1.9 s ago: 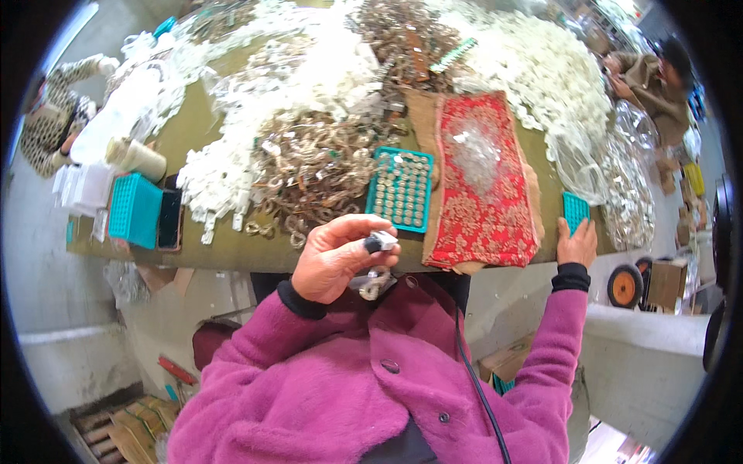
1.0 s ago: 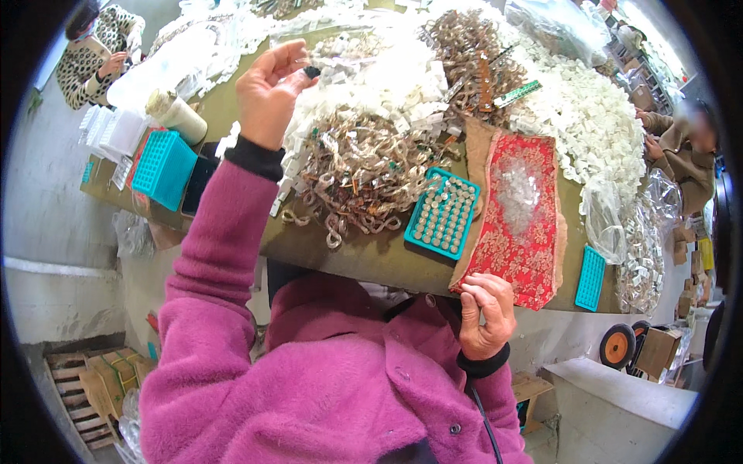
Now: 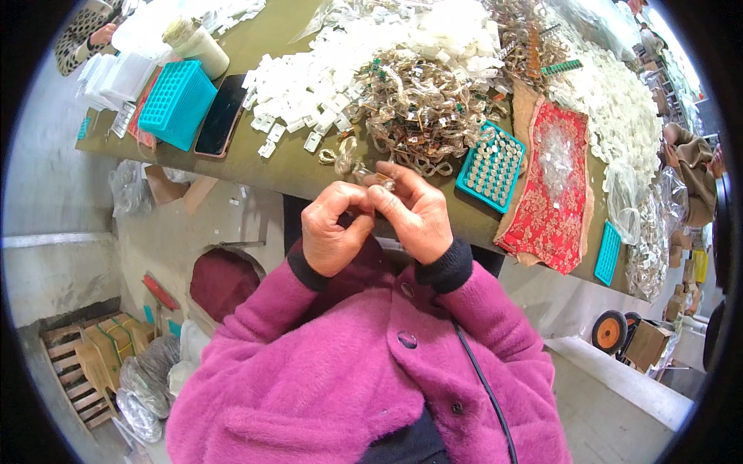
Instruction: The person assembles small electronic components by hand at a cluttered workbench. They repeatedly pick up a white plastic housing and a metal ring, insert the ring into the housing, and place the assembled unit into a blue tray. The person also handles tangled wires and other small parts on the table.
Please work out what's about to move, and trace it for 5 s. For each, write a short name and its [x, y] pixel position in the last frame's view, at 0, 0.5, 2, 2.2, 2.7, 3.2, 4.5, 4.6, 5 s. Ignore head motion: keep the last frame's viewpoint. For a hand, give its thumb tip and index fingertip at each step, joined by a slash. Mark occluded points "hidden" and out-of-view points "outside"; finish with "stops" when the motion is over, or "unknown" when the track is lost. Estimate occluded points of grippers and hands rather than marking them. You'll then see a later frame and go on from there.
coiled light wire with circuit board: [374, 181] [397, 186] [439, 220] [443, 229] [425, 234] [428, 233] [456, 235] [457, 238] [454, 233]
white hinged plastic housing: hidden hidden hidden hidden hidden [311, 124] [431, 230] stops
left hand: [368, 207]/[365, 208] [374, 190]/[372, 154] [401, 221]/[401, 210] [402, 230]/[409, 220] [387, 218]/[394, 210] [305, 133]/[306, 118] [433, 238]/[439, 216] [437, 243]/[441, 218] [444, 241]/[449, 216]
right hand: [376, 191]/[376, 168] [393, 191]/[397, 166] [420, 218]/[421, 211] [427, 230]/[428, 224] [427, 239]/[426, 230] [429, 234]/[430, 231] [451, 238]/[458, 232] [454, 243]/[459, 237] [454, 240]/[459, 229]

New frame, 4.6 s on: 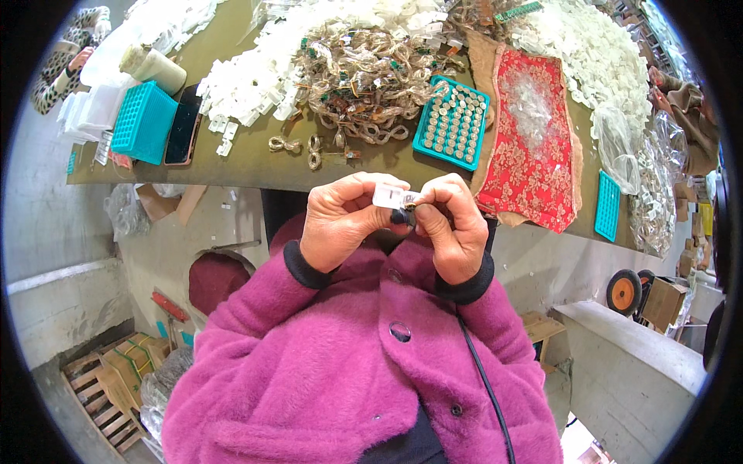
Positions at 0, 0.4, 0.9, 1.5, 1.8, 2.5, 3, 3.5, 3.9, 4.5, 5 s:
coiled light wire with circuit board: [418, 203] [413, 199] [436, 218] [449, 209] [429, 196] [447, 186] [447, 189] [448, 209] [442, 222] [435, 216] [435, 205]
white hinged plastic housing: [392, 197] [389, 195] [400, 199] [406, 196] [392, 188] [420, 165] [424, 166] [438, 181] [440, 188] [418, 174] [411, 172]
silver button battery: hidden hidden hidden hidden hidden [456, 149] [458, 166] [449, 187] hidden hidden hidden
silver button battery: hidden hidden hidden hidden hidden hidden hidden hidden hidden [449, 153] [449, 168]
left hand: [394, 211]/[397, 184] [403, 208]/[405, 181] [410, 216]/[410, 185] [403, 205]/[418, 186] [390, 195]/[407, 177] [420, 186]/[430, 163] [428, 189]/[436, 166] [432, 205]/[445, 188] [432, 214]/[445, 198] [412, 187]/[430, 179] [406, 185]/[423, 175]
right hand: [416, 209]/[420, 203] [415, 207]/[416, 193] [431, 211]/[437, 204] [432, 210]/[437, 196] [469, 189]/[479, 171] [466, 163]/[464, 151] [464, 169]/[468, 162] [452, 196]/[461, 181] [444, 211]/[446, 194] [453, 162]/[458, 153] [443, 162]/[450, 162]

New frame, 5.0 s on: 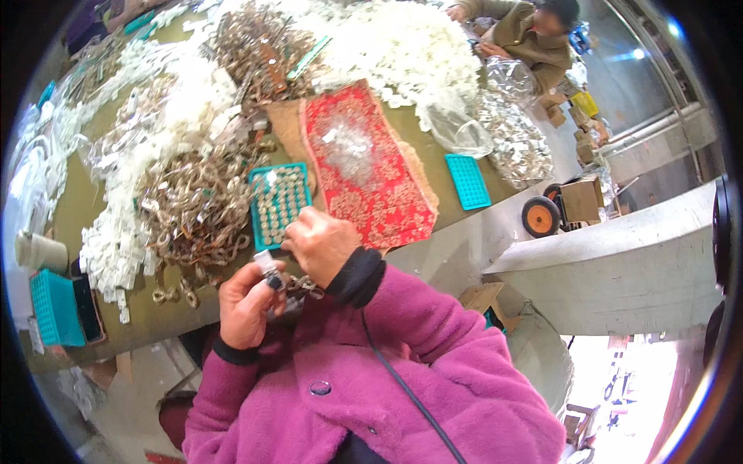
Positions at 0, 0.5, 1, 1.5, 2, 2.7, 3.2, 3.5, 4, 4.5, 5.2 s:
coiled light wire with circuit board: [302, 285] [297, 262] [297, 272] [301, 289] [305, 304] [302, 308] [300, 310] [303, 303] [337, 322] [311, 308] [307, 322]
white hinged plastic housing: [268, 269] [274, 261] [282, 272] [290, 284] [294, 276] [287, 280] [278, 285] [291, 290] [314, 298] [294, 292] [290, 292]
silver button battery: [295, 251] [301, 266] [296, 279] hidden hidden hidden hidden hidden hidden hidden hidden
left hand: [269, 282]/[279, 266] [280, 281]/[281, 254] [292, 291]/[287, 265] [288, 301]/[289, 282] [291, 295]/[302, 281] [302, 292]/[294, 272] [275, 291]/[271, 268] [280, 298]/[284, 277] [308, 305]/[312, 287] [293, 301]/[288, 285] [282, 298]/[270, 279]
right hand: [292, 243]/[297, 239] [310, 269]/[310, 265] [303, 280]/[303, 281] [303, 291]/[310, 299] [300, 278]/[305, 291] [309, 282]/[304, 277] [290, 285]/[290, 304] [302, 283]/[301, 301] [318, 300]/[326, 310] [401, 200]/[406, 192] [395, 200]/[391, 187]

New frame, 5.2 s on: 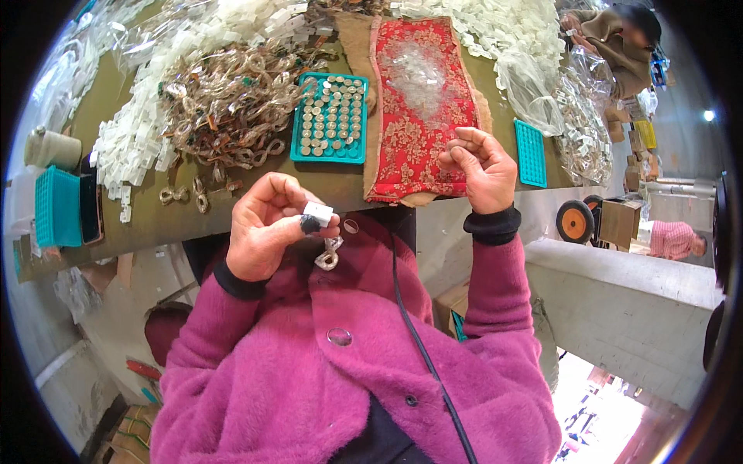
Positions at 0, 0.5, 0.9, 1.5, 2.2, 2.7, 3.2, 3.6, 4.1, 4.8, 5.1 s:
coiled light wire with circuit board: [329, 253] [307, 243] [324, 231] [330, 218] [334, 225] [307, 241] hidden hidden hidden hidden hidden
white hinged plastic housing: [318, 215] [321, 213] [345, 191] [356, 179] [361, 190] [316, 191] hidden hidden hidden hidden hidden
coiled light wire with circuit board: [174, 195] [174, 195] [174, 195] [174, 195] [174, 195] [174, 195] [174, 195] [174, 195] [179, 212] [293, 286] [289, 293]
left hand: [307, 219]/[299, 195] [307, 215]/[310, 197] [323, 193]/[337, 173] [338, 177]/[350, 161] [346, 185]/[356, 174] [303, 197]/[327, 165] [136, 6]/outside [158, 193]/[161, 169] [183, 215]/[169, 200] [286, 292]/[282, 273] [278, 304]/[278, 293]
right hand: [457, 146]/[456, 131] [437, 148]/[439, 141] [417, 156]/[413, 153] [393, 167]/[396, 164] [381, 192]/[383, 180] [426, 144]/[426, 134] [422, 151]/[419, 132] [428, 144]/[431, 122] [269, 215]/[260, 197] [302, 277]/[292, 268] [299, 299]/[292, 286]

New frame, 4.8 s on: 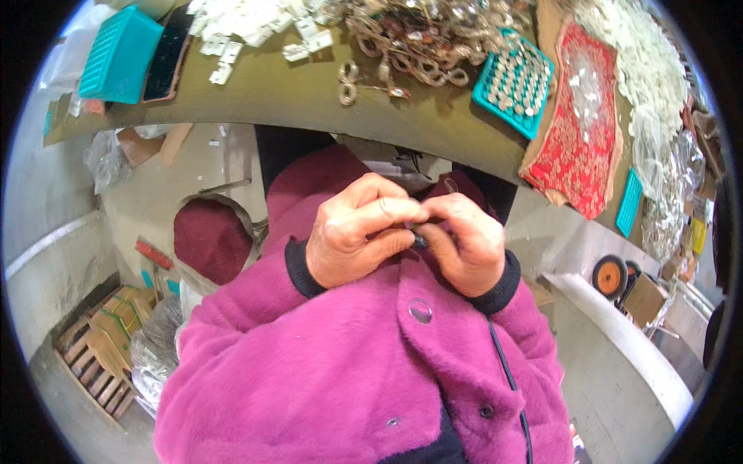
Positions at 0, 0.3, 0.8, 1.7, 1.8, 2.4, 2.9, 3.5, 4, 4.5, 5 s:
coiled light wire with circuit board: [418, 230] [408, 235] [432, 245] [447, 222] [446, 218] [448, 174] [459, 170] [481, 168] [465, 174] [484, 191] [491, 189]
white hinged plastic housing: [308, 46] [308, 46] [308, 46] [308, 46] [308, 46] [308, 46] [311, 77] [440, 161] [442, 165] [446, 167] [448, 168]
left hand: [401, 232]/[415, 211] [385, 242]/[402, 232] [395, 250]/[402, 230] [415, 234]/[418, 217] [414, 230]/[415, 211] [320, 77]/[323, 52] [303, 97]/[316, 68] [441, 176]/[454, 145] [440, 180]/[450, 148] [443, 179]/[457, 148] [450, 182]/[460, 155]
right hand: [426, 223]/[426, 209] [408, 244]/[412, 228] [415, 249]/[422, 240] [435, 227]/[444, 221] [430, 221]/[440, 215] [432, 174]/[444, 165] [446, 171]/[451, 156] [481, 175]/[486, 166] [462, 184]/[468, 169] [467, 181]/[483, 173] [476, 184]/[471, 187]

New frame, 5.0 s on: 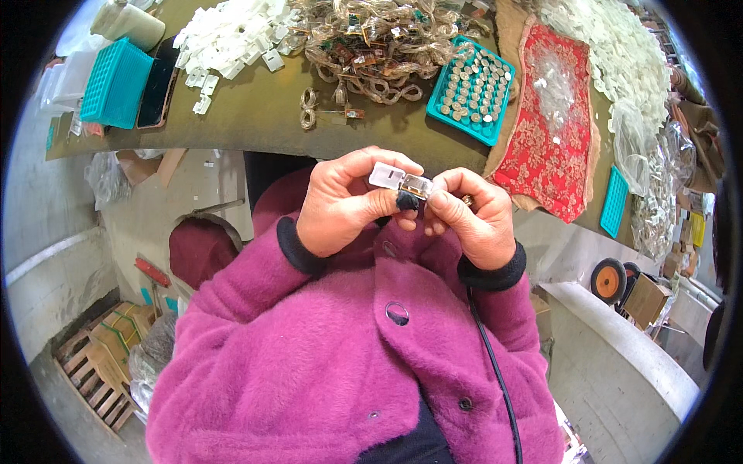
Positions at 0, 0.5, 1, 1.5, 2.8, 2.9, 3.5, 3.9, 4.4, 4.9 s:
coiled light wire with circuit board: [446, 198] [452, 193] [449, 161] [443, 160] [419, 181] [421, 179] [425, 180] [427, 181] [430, 183] [426, 190]
white hinged plastic housing: [401, 181] [415, 158] [418, 144] [423, 144] [402, 168] [404, 167] [428, 174] [398, 144] [408, 145] [403, 153]
silver button battery: hidden hidden hidden [496, 104] [419, 183] [421, 181] [425, 177] [420, 169] [413, 158] [412, 164]
silver button battery: hidden hidden hidden hidden hidden hidden hidden hidden [457, 112] [457, 145]
left hand: [403, 195]/[414, 168] [407, 173]/[424, 159] [412, 167]/[432, 148] [424, 172]/[435, 142] [400, 179]/[420, 157] [401, 180]/[421, 158] [409, 187]/[431, 167] [392, 161]/[415, 147] [399, 171]/[420, 145] [396, 175]/[418, 151]
right hand: [432, 195]/[430, 198] [473, 173]/[486, 156] [487, 124]/[492, 112] [499, 116]/[503, 108] [428, 187]/[427, 190] [429, 187]/[427, 189] [435, 182]/[437, 195] [463, 120]/[464, 107] [460, 121]/[464, 112] [463, 148]/[461, 144]

